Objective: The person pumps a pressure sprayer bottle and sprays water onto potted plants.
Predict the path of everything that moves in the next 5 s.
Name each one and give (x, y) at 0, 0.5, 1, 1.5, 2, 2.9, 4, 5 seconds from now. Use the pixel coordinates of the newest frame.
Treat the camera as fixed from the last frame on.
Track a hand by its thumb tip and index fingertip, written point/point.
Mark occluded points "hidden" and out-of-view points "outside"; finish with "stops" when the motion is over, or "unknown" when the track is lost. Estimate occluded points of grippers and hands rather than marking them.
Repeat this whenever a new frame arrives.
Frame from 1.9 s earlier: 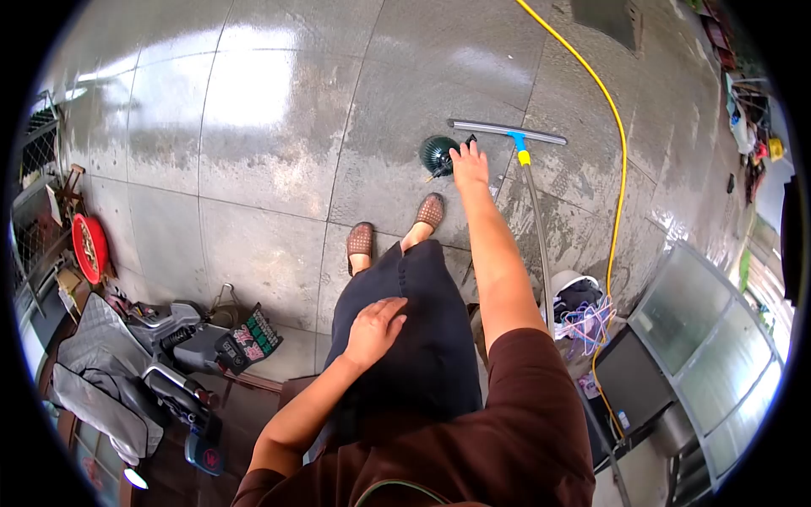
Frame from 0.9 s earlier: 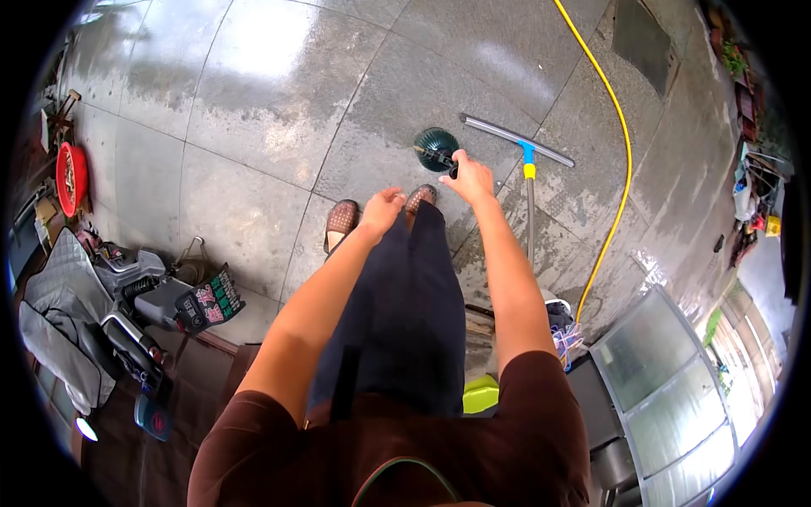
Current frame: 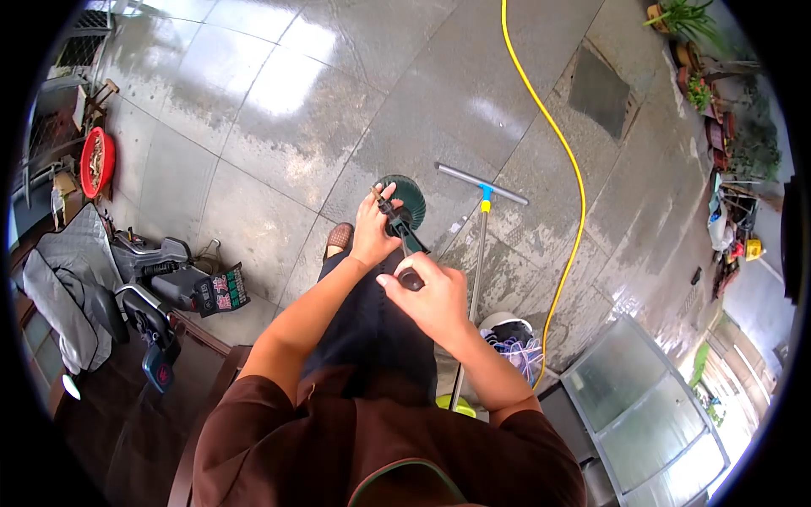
dark green pump sprayer bottle: (403, 209) (176, 257) hidden hidden hidden hidden hidden hidden
left hand: (397, 233)/(399, 205) (316, 246)/(260, 177) (89, 104)/(85, 65) unknown
right hand: (385, 279)/(405, 277) (194, 391)/(139, 353) unknown

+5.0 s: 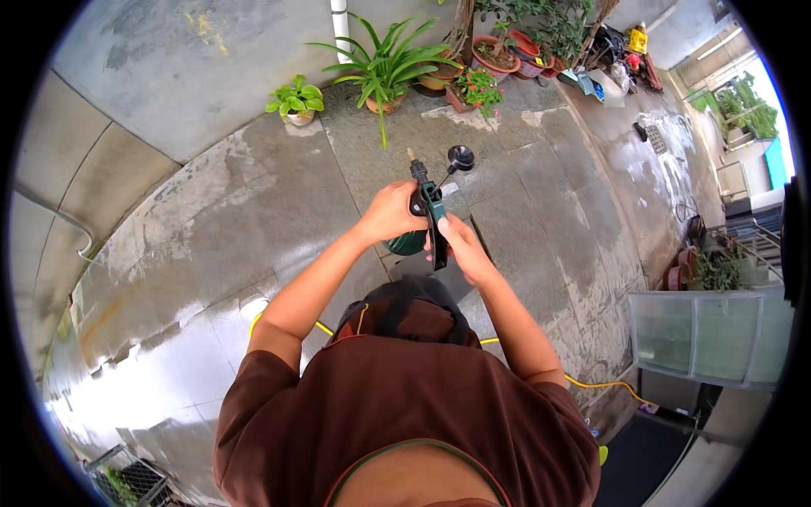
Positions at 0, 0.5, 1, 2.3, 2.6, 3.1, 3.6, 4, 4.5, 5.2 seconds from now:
dark green pump sprayer bottle: (418, 226) (442, 146) (471, 104) (525, 89) (536, 90) (546, 96) (551, 106) (549, 116) (557, 121) (601, 161)
left hand: (427, 221)/(416, 199) (416, 127)/(416, 117) (445, 109)/(439, 106) (533, 47)/(533, 42) (534, 52)/(533, 48) (552, 61)/(555, 55) (563, 68)/(569, 62) (556, 81)/(559, 75) (573, 81)/(577, 76) (626, 123)/(635, 117)
right hand: (441, 219)/(427, 228) (460, 129)/(455, 141) (482, 95)/(480, 104) (524, 94)/(525, 101) (535, 94)/(538, 103) (543, 98)/(545, 108) (547, 108)/(549, 119) (551, 110)/(553, 122) (557, 124)/(558, 135) (591, 164)/(589, 174)

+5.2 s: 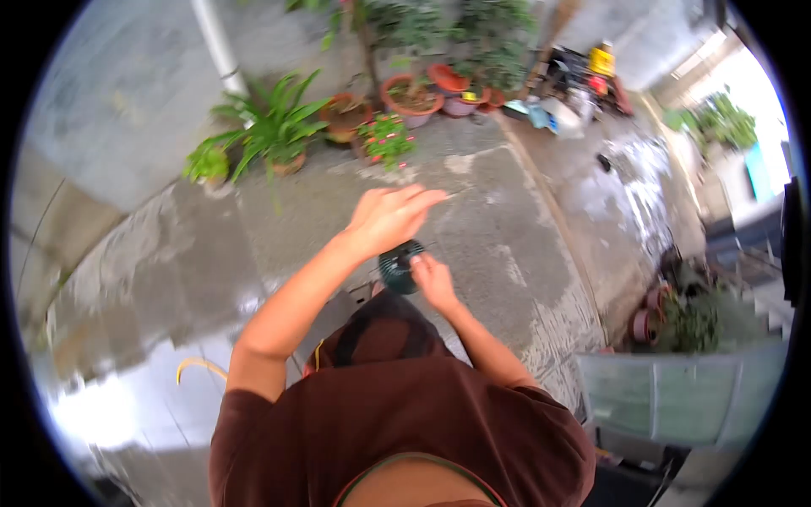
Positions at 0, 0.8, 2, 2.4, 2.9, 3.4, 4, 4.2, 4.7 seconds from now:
dark green pump sprayer bottle: (399, 266) (462, 251) (481, 246) (489, 227) (478, 196) (477, 158) (500, 129) (509, 129) (535, 148)
left hand: (423, 206)/(442, 192) (490, 190)/(506, 179) (496, 204)/(500, 198) (516, 166)/(518, 160) (487, 163)/(488, 156) (484, 126)/(478, 119) (499, 108)/(488, 97) (495, 127)/(485, 118) (470, 156)/(467, 157)
right hand: (415, 258)/(417, 271) (464, 238)/(464, 254) (488, 224)/(489, 242) (488, 216)/(489, 233) (481, 179)/(482, 193) (478, 144)/(477, 156) (502, 117)/(507, 128) (511, 116)/(515, 126) (536, 136)/(539, 146)

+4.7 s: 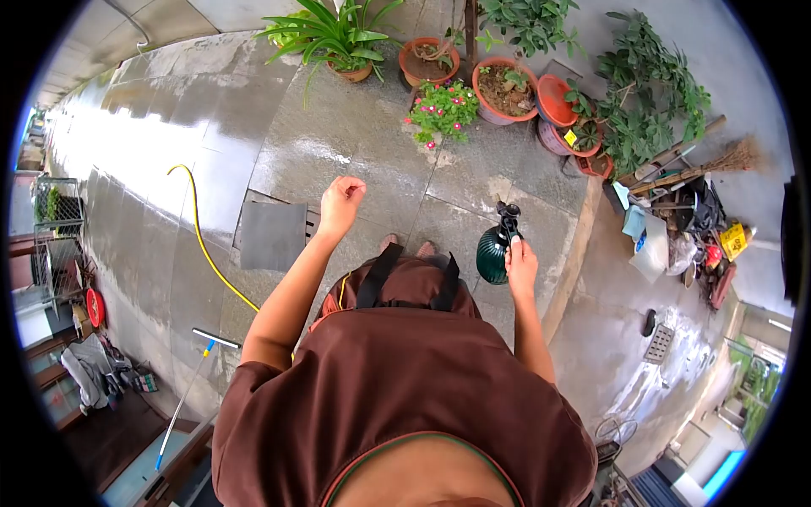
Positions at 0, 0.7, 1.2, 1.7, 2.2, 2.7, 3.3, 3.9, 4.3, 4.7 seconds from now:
dark green pump sprayer bottle: (497, 251) (482, 246) (475, 259) (489, 257) (494, 264) (601, 159) (641, 132) (546, 195) (548, 220) (563, 220)
left hand: (363, 190)/(361, 188) (433, 184)/(434, 178) (491, 245)/(507, 217) (489, 247)/(507, 220) (490, 254)/(508, 231) (584, 255)/(635, 211) (627, 227)/(693, 178) (714, 140)/(703, 123) (729, 175)/(724, 167) (676, 185)/(673, 181)
right hand: (516, 239)/(508, 254) (506, 238)/(497, 254) (511, 233)/(501, 246) (514, 241)/(504, 257) (518, 246)/(507, 261) (608, 209)/(585, 224) (635, 175)/(599, 189) (613, 175)/(577, 179) (619, 199)/(585, 206) (632, 212)/(602, 209)

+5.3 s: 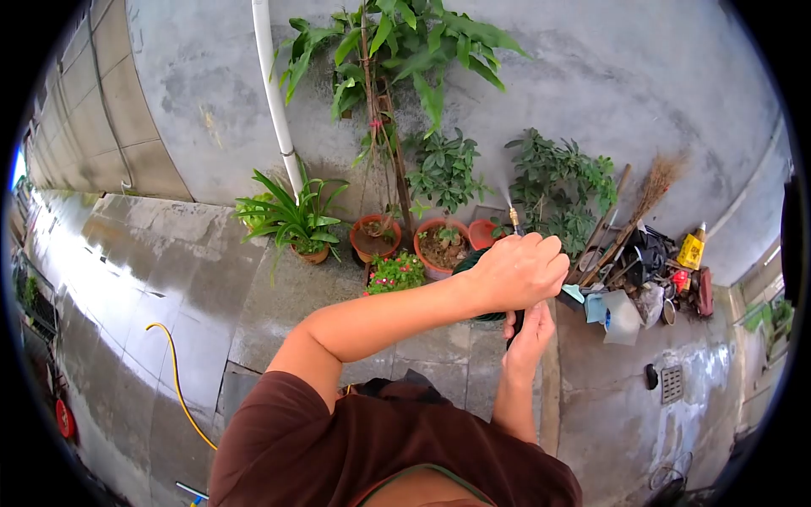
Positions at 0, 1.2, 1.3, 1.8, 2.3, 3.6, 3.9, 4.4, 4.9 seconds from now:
dark green pump sprayer bottle: (487, 313) (484, 259) (483, 262) (500, 324) (531, 338) (508, 300) (486, 294) (440, 295) (436, 299)
left hand: (554, 269)/(544, 268) (580, 276)/(572, 277) (569, 280)/(560, 280) (584, 279)/(575, 278) (621, 293)/(611, 293) (480, 284)/(469, 254) (443, 299)/(456, 305) (404, 308)/(423, 314) (399, 303)/(416, 316)
right hand: (537, 296)/(518, 302) (547, 299)/(525, 308) (549, 302)/(527, 310) (542, 308)/(522, 317) (548, 316)/(531, 323) (550, 315)/(531, 323) (540, 302)/(518, 315) (490, 293)/(472, 309) (484, 296)/(466, 309)

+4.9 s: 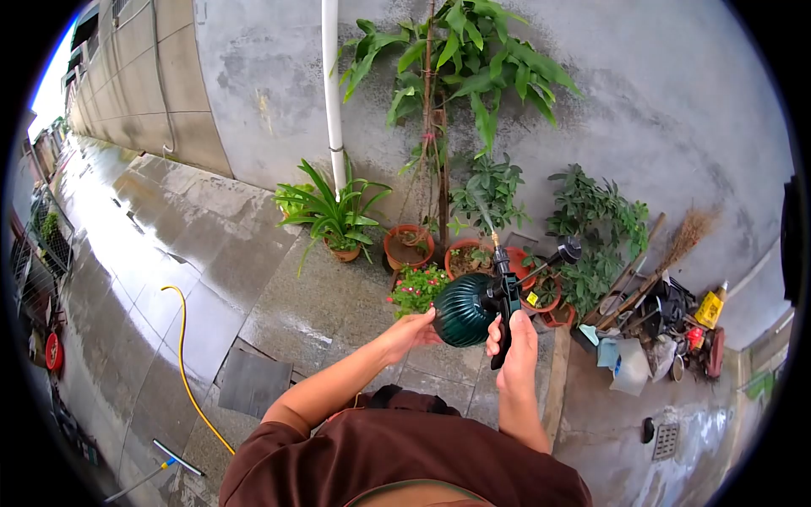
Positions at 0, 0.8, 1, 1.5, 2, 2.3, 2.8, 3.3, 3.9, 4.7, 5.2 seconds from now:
dark green pump sprayer bottle: (470, 309) (457, 305) (442, 296) (456, 281) (499, 290) (485, 299) (420, 298) (434, 292) (494, 318) (537, 336) (576, 321)
left hand: (432, 309)/(446, 324) (420, 310)/(435, 323) (405, 303)/(421, 312) (413, 282)/(427, 294) (457, 281)/(469, 296) (448, 292)/(460, 308) (389, 301)/(404, 314) (395, 285)/(412, 298) (456, 305)/(467, 319) (493, 341)/(503, 349) (531, 320)/(536, 329)
right hand: (518, 311)/(499, 321) (494, 303)/(477, 314) (480, 294)/(464, 306) (495, 298)/(475, 305) (538, 315)/(519, 319) (520, 312)/(500, 318) (446, 300)/(431, 312) (462, 322)/(442, 326) (531, 339)/(509, 342) (577, 346)/(563, 351) (621, 339)/(601, 342)

